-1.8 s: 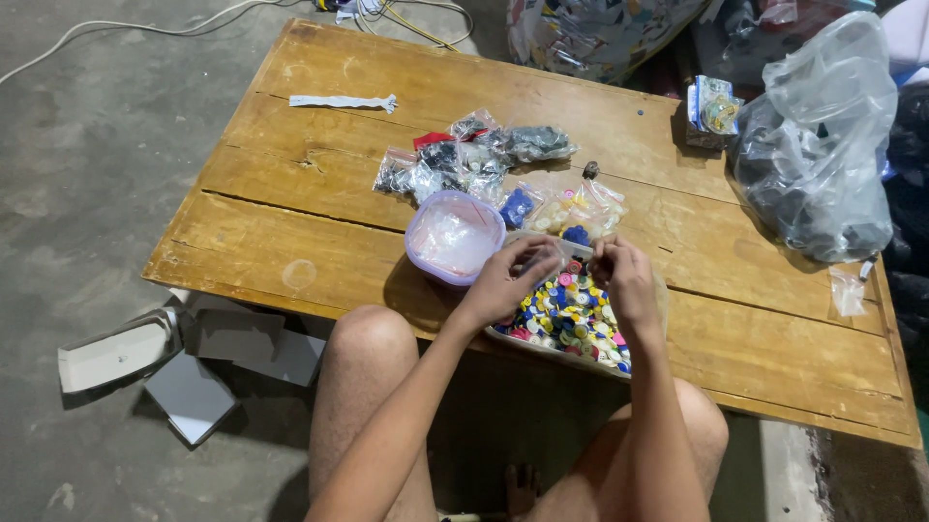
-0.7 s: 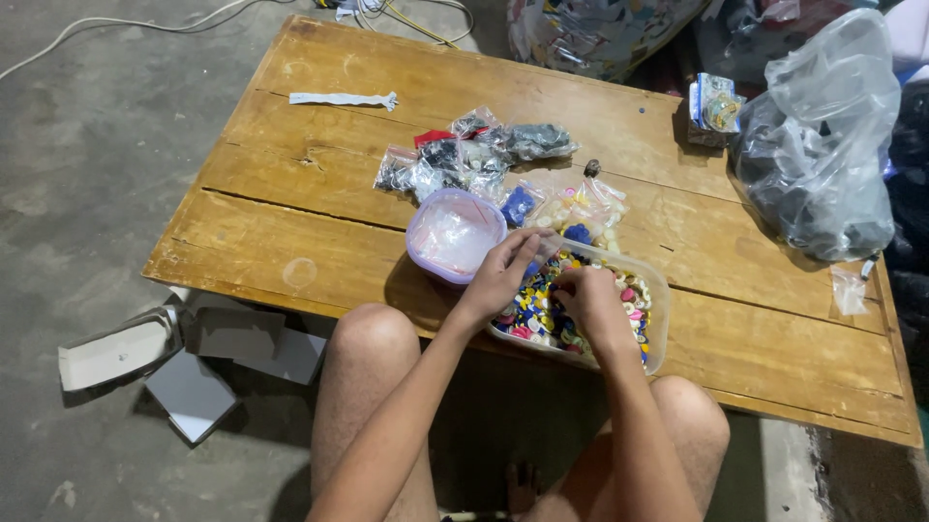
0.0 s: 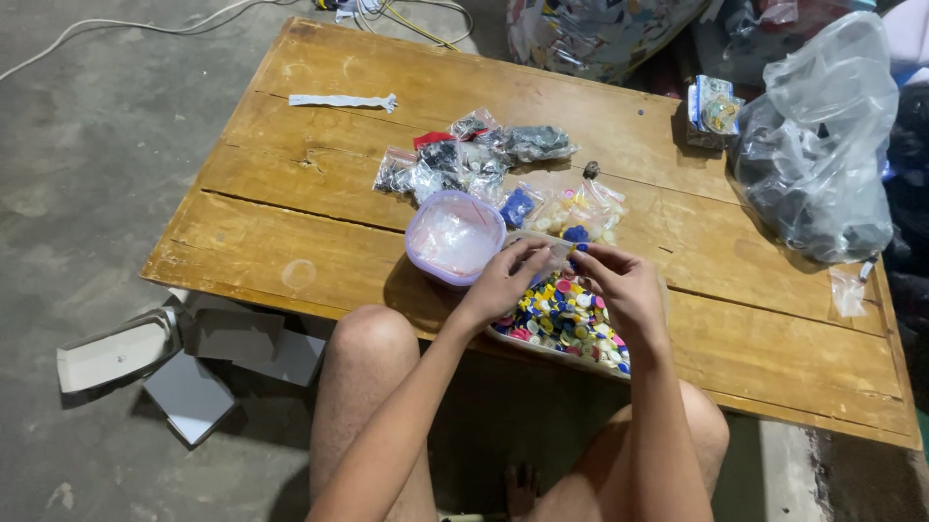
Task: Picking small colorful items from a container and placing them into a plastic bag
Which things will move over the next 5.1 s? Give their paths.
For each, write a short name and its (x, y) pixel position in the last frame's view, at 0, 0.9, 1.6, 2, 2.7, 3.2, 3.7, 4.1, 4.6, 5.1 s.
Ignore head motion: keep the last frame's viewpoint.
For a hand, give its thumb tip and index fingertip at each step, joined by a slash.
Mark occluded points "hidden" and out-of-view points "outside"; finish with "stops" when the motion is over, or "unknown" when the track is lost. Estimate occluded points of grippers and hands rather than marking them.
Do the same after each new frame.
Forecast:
small clear zip bag with blue buttons: (543, 261) (544, 265) (542, 268) (526, 253) (526, 254) (534, 256) (526, 254) (522, 252) (523, 252) (539, 260)
left hand: (547, 249)/(554, 240) (558, 258)/(559, 241) (553, 282)/(561, 254) (556, 256)/(534, 228) (560, 253)/(541, 228) (555, 273)/(540, 232) (552, 264)/(535, 236) (548, 259)/(539, 235) (541, 260)/(535, 236) (572, 279)/(555, 226)
right hand: (569, 253)/(574, 246) (572, 249)/(574, 232) (567, 245)/(565, 249) (564, 306)/(556, 293) (558, 310)/(554, 299) (562, 255)/(562, 249) (556, 258)/(553, 250) (560, 258)/(555, 249) (558, 255)/(558, 247) (581, 248)/(579, 231)

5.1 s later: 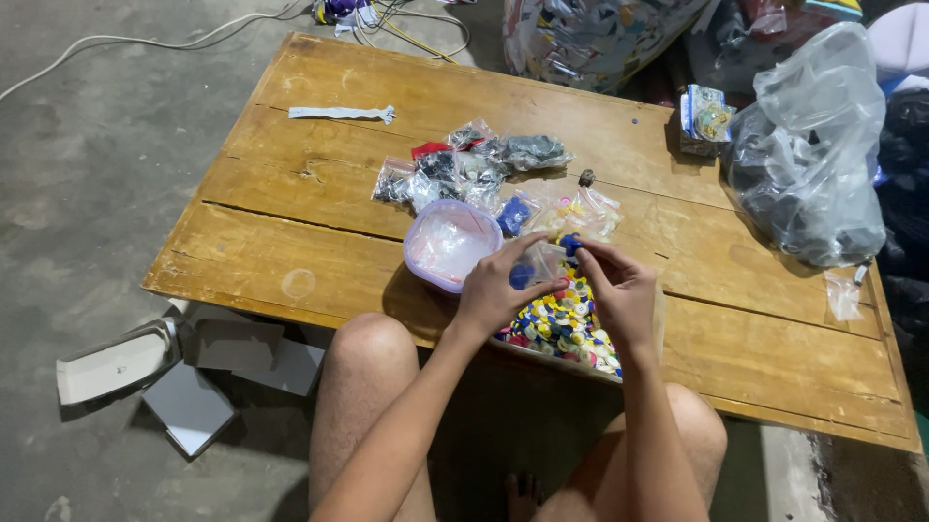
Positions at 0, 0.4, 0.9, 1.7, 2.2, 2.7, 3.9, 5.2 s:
small clear zip bag with blue buttons: (536, 267) (534, 269) (535, 267) (501, 250) (509, 251) (509, 251) (508, 250) (530, 259)
blue button: (572, 246) (555, 257) hidden hidden hidden hidden hidden hidden
left hand: (568, 285)/(551, 233) (566, 282)/(555, 239) (565, 280)/(554, 234) (515, 233)/(511, 233) (516, 236)/(512, 223) (532, 246)/(511, 221) (532, 249)/(511, 223) (558, 269)/(536, 225)
right hand: (577, 254)/(575, 238) (562, 262)/(554, 249) (574, 261)/(564, 235) (531, 289)/(524, 284) (538, 309)/(533, 287) (536, 294)/(537, 287) (534, 300)/(526, 285) (585, 249)/(574, 237)

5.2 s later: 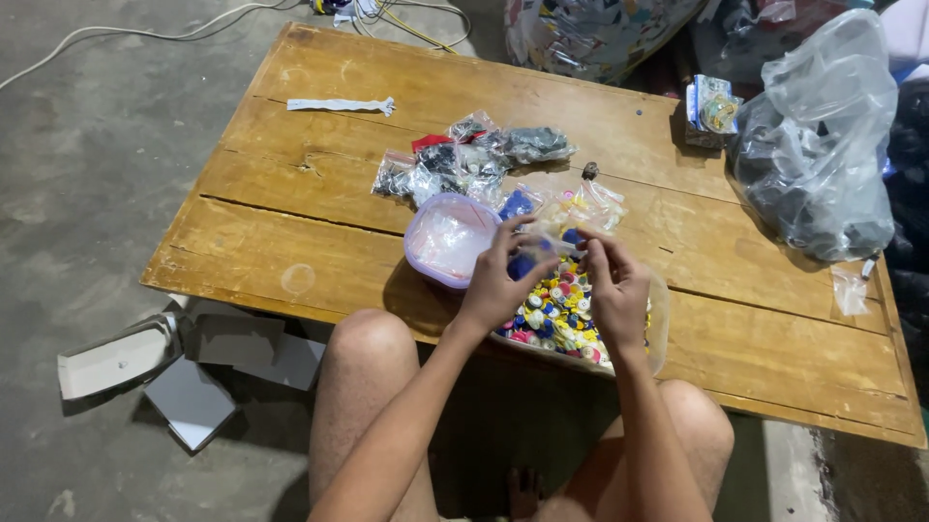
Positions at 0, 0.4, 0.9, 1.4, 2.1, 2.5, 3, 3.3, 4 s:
small clear zip bag with blue buttons: (533, 254) (507, 241) (510, 241) (512, 245) (514, 248) (537, 257) (539, 261) (537, 262) (551, 247)
left hand: (562, 264)/(539, 219) (502, 219)/(515, 214) (504, 219)/(520, 216) (506, 221)/(522, 221) (511, 225)/(527, 225) (533, 236)/(544, 247) (547, 246)/(552, 242) (551, 246)/(557, 245) (555, 275)/(544, 233)
right hand: (589, 244)/(578, 232) (524, 288)/(513, 276) (537, 281)/(529, 271) (520, 272)/(521, 273) (523, 265)/(526, 266) (573, 248)/(570, 242) (573, 245)/(570, 238) (566, 253)/(556, 251) (594, 243)/(585, 242)

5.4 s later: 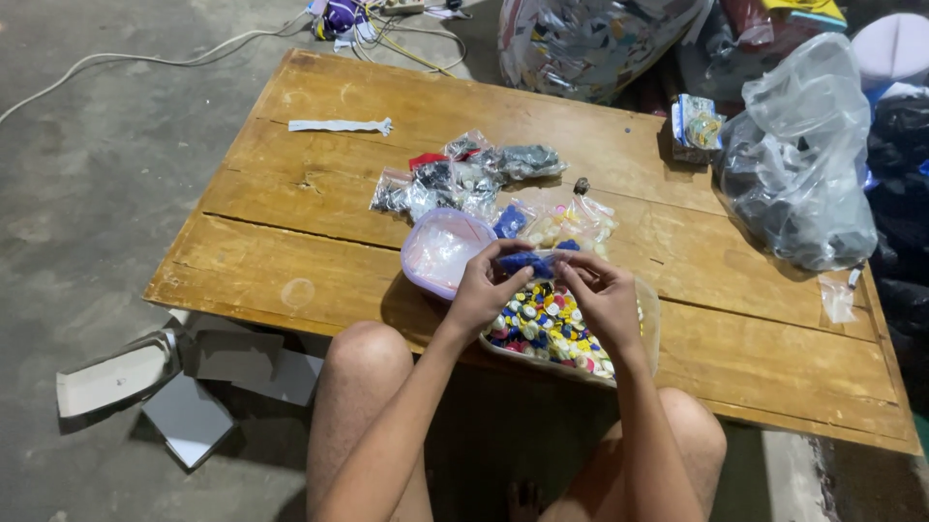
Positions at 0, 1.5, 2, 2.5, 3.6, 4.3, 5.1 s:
small clear zip bag with blue buttons: (528, 264) (523, 269) (526, 268) (524, 267) (525, 273) (528, 276) (530, 283)
left hand: (534, 271)/(531, 242) (539, 278)/(528, 251) (538, 280)/(530, 250) (540, 280)/(528, 253) (546, 281)/(537, 253) (549, 284)/(549, 253) (559, 289)/(548, 285)
right hand: (557, 267)/(553, 256) (552, 285)/(545, 274) (557, 282)/(549, 275) (556, 282)/(546, 270) (546, 285)/(553, 277) (549, 279)/(552, 272) (568, 263)/(564, 260)

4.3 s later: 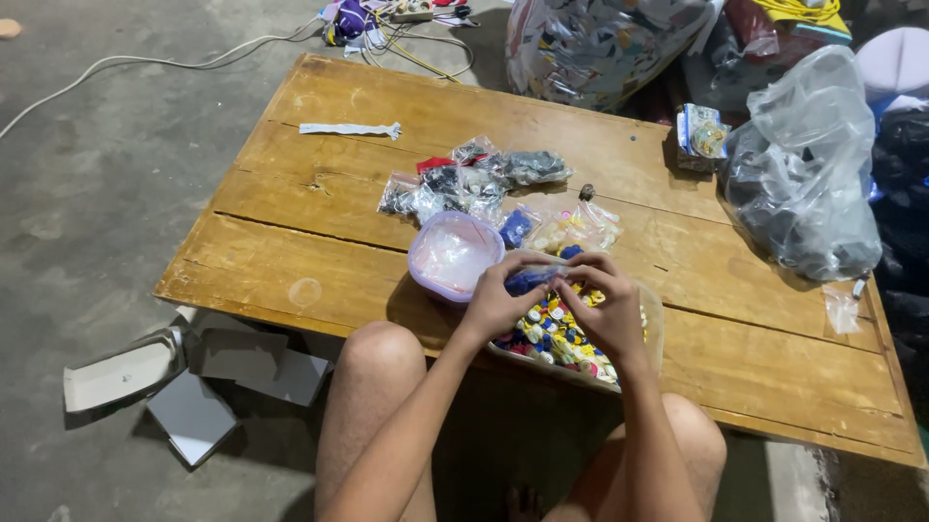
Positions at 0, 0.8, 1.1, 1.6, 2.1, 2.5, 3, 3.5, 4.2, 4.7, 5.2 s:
small clear zip bag with blue buttons: (534, 278) (536, 286) (535, 271) (535, 283) (535, 286) (534, 284) (532, 279) (538, 290) (533, 269) (519, 261) (522, 273)
left hand: (555, 286)/(555, 256) (565, 291)/(554, 287) (558, 270)/(548, 276) (560, 284)/(549, 287) (562, 284)/(549, 292) (559, 281)/(552, 285) (557, 277)/(551, 286) (545, 267)/(547, 291) (524, 250)/(542, 236) (510, 245)/(520, 231) (538, 257)/(535, 238)
right hand: (555, 282)/(558, 275) (574, 266)/(570, 263) (584, 258)/(584, 258) (575, 261)/(576, 257) (568, 262)/(568, 261) (568, 267)/(567, 262) (563, 273)/(567, 266) (563, 279)/(566, 275) (574, 273)/(578, 276) (537, 308)/(571, 287) (548, 308)/(548, 294)

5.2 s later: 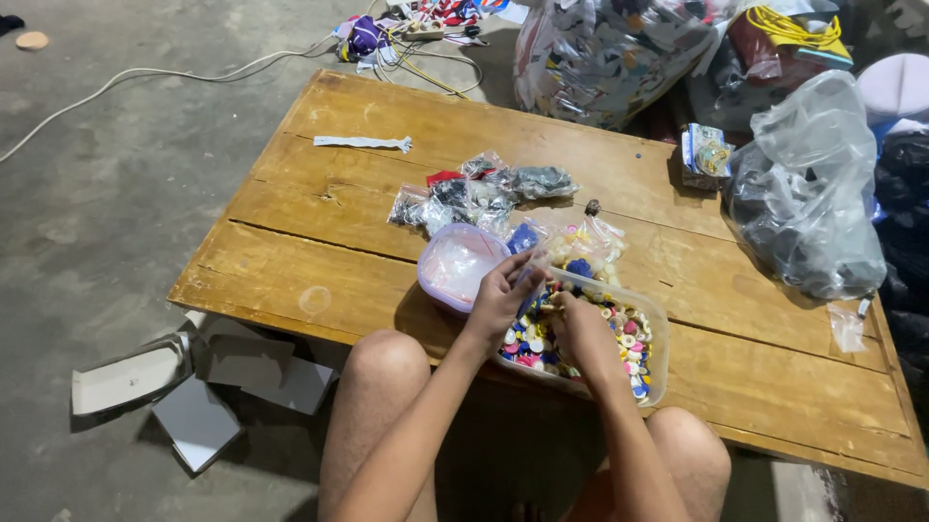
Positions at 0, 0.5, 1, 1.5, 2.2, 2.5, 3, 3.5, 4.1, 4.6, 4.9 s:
small clear zip bag with blue buttons: (530, 286) (524, 288) (523, 275) (516, 278) (514, 278) (512, 279) (514, 278) (530, 285) (541, 294) (551, 285) (546, 276)
left hand: (546, 270)/(543, 252) (536, 261)/(530, 256) (512, 244)/(529, 243) (498, 241)/(525, 247) (496, 242)/(527, 246) (495, 242)/(527, 247) (503, 244)/(530, 249) (521, 253)/(549, 255) (554, 273)/(568, 272) (557, 307)/(557, 278) (551, 287)/(545, 255)
right hand: (554, 321)/(554, 307) (567, 301)/(562, 285) (560, 312)/(552, 304) (542, 305)/(550, 300) (556, 297)/(553, 288) (554, 299)/(547, 287) (549, 304)/(548, 295) (570, 280)/(573, 269) (568, 281)/(556, 277) (587, 270)/(583, 261) (577, 296)/(586, 294)

